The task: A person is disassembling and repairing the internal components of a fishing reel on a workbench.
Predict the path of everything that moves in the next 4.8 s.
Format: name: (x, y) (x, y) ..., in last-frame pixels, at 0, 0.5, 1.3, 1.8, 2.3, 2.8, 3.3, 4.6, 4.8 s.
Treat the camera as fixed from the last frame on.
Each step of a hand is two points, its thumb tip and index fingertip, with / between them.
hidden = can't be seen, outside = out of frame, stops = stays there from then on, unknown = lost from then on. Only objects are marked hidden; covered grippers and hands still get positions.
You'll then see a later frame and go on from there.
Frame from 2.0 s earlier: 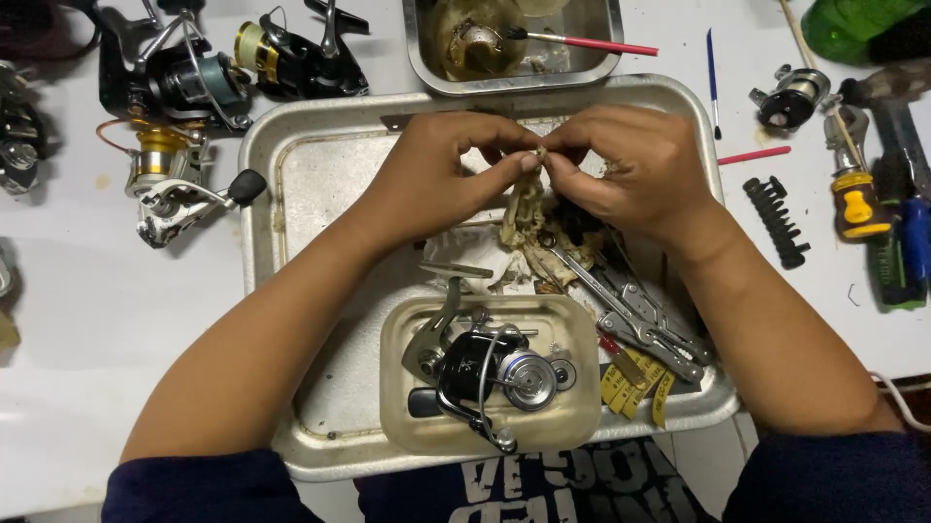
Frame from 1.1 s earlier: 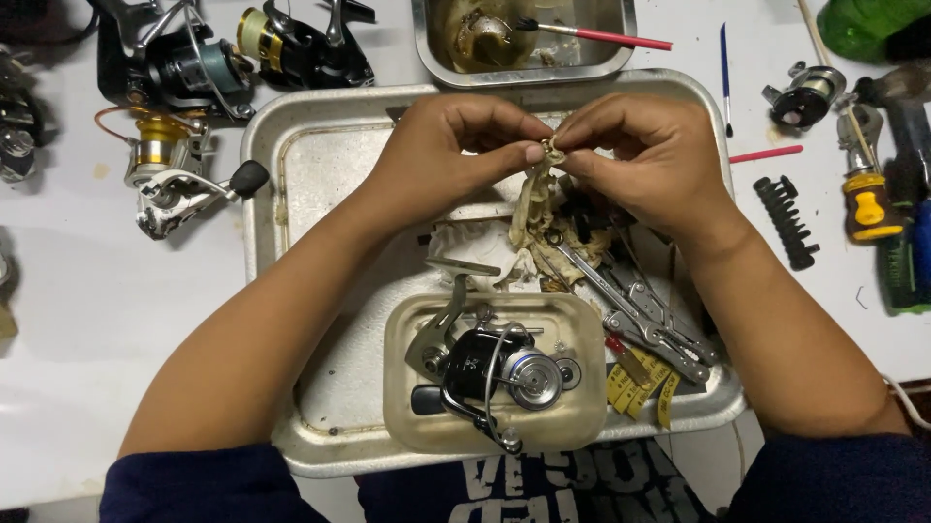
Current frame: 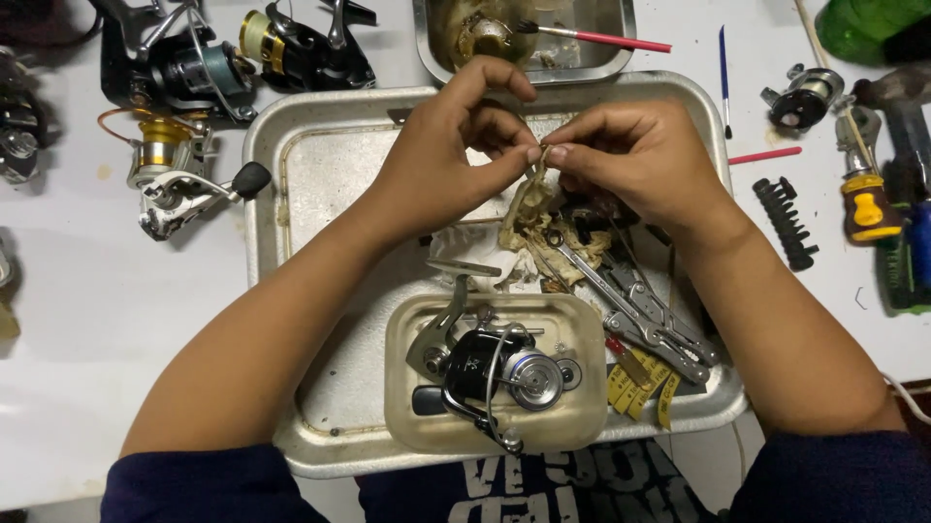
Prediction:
left hand: (535, 155)/(531, 103) (529, 142)/(528, 109) (539, 151)/(520, 92) (539, 154)/(541, 123) (536, 163)/(540, 116) (545, 160)/(545, 111) (546, 160)/(547, 104) (537, 145)/(541, 102) (537, 152)/(548, 108)

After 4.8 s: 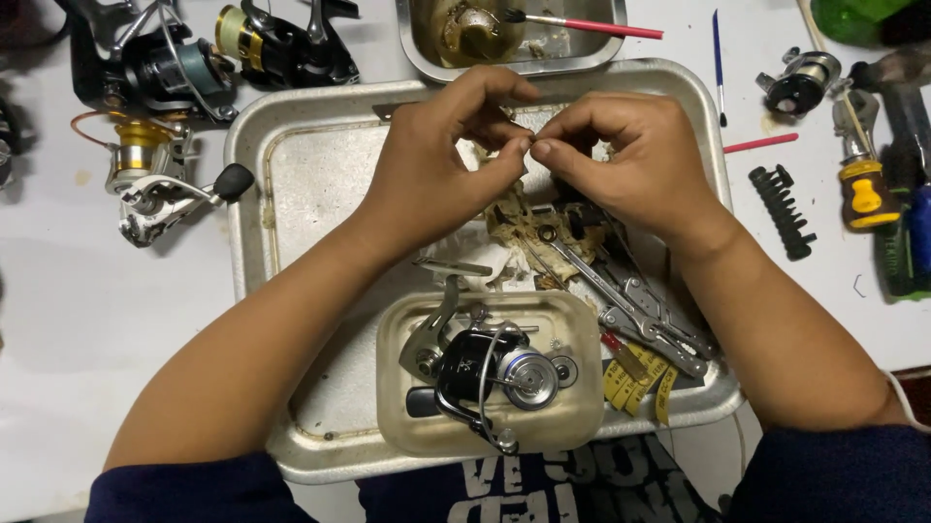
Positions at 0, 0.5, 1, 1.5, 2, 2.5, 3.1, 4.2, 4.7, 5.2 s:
small metal ring part: (531, 139) (538, 131) (495, 83) (497, 84) (495, 83) (503, 97) (556, 57) hidden hidden (513, 66)
small dark sandpaper strip: hidden hidden hidden hidden hidden (555, 132) (621, 124) (682, 114) (559, 68) (524, 52)
left hand: (524, 147)/(533, 100) (542, 147)/(548, 115) (489, 88)/(493, 79) (492, 91)/(496, 84) (493, 91)/(498, 78) (498, 106)/(505, 97) (554, 65)/(555, 52) (517, 96)/(523, 84) (514, 99)/(526, 81) (507, 77)/(507, 53)
right hand: (531, 147)/(538, 144) (540, 132)/(544, 132) (520, 171)/(516, 155) (537, 141)/(540, 134) (557, 181)/(563, 177) (558, 135)/(556, 96) (631, 124)/(635, 119) (691, 107)/(685, 84) (559, 60)/(553, 46) (526, 64)/(528, 39)

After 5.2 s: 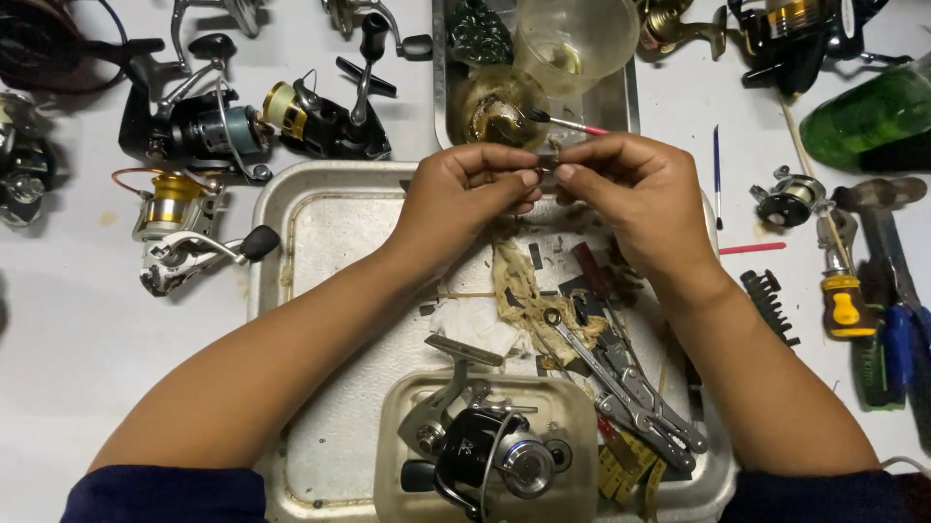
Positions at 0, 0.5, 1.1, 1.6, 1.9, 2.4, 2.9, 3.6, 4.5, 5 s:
small dark sandpaper strip: (551, 163) (554, 175) (541, 176) (537, 165) (535, 167) (531, 171) (523, 167) (537, 190) stops
left hand: (534, 181)/(535, 156) (550, 190)/(545, 159) (540, 189)/(538, 134) (536, 174)/(536, 164) (535, 180)/(535, 177) (539, 187)/(540, 188) (530, 180)/(540, 181) (540, 213)/(551, 207) (537, 198)/(543, 200) (527, 199)/(541, 193)
right hand: (552, 173)/(557, 152) (539, 186)/(546, 170) (545, 188)/(548, 172) (545, 187)/(545, 171) (543, 187)/(547, 173) (548, 182)/(551, 172) (557, 172)/(550, 154) (539, 184)/(543, 184) stops

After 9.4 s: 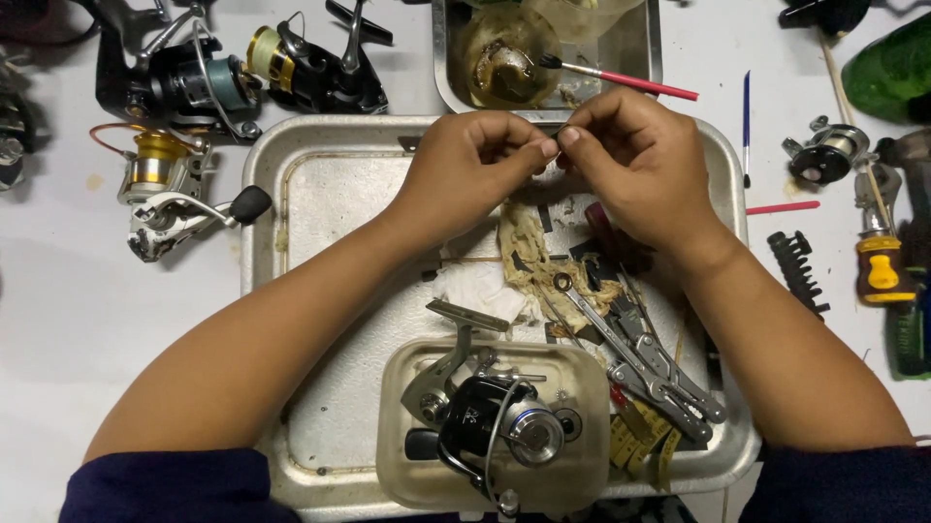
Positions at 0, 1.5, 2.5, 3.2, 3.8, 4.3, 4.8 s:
small dark sandpaper strip: (560, 137) (564, 121) (564, 131) (563, 130) (583, 114) (569, 120) (564, 125)
left hand: (555, 146)/(551, 154) (557, 144)/(563, 119) (554, 152)/(558, 150) (550, 150)/(558, 148) (537, 136)/(549, 122) (543, 142)/(557, 125) (545, 141)/(556, 134)
right hand: (564, 132)/(571, 137) (565, 118)/(567, 122) (569, 133)/(571, 133) (559, 136)/(565, 134) (590, 111)/(587, 115) (564, 122)/(571, 122) (567, 127)/(562, 137)

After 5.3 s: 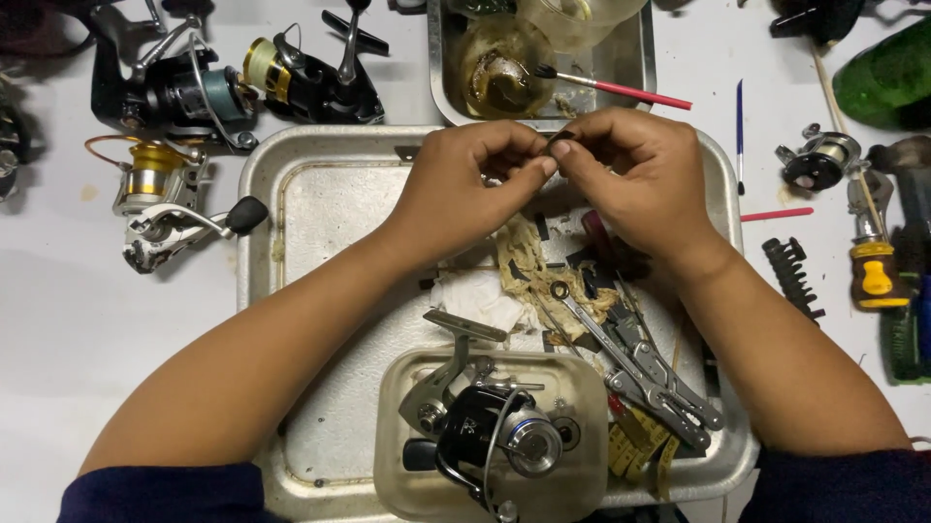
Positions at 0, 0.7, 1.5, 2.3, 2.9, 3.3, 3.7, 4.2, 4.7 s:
left hand: (546, 167)/(550, 158) (542, 162)/(549, 156) (534, 149)/(549, 133) (536, 159)/(552, 140) (537, 155)/(545, 151) (545, 161)/(551, 162) (554, 156)/(559, 155) (534, 142)/(560, 137) (536, 144)/(561, 144)

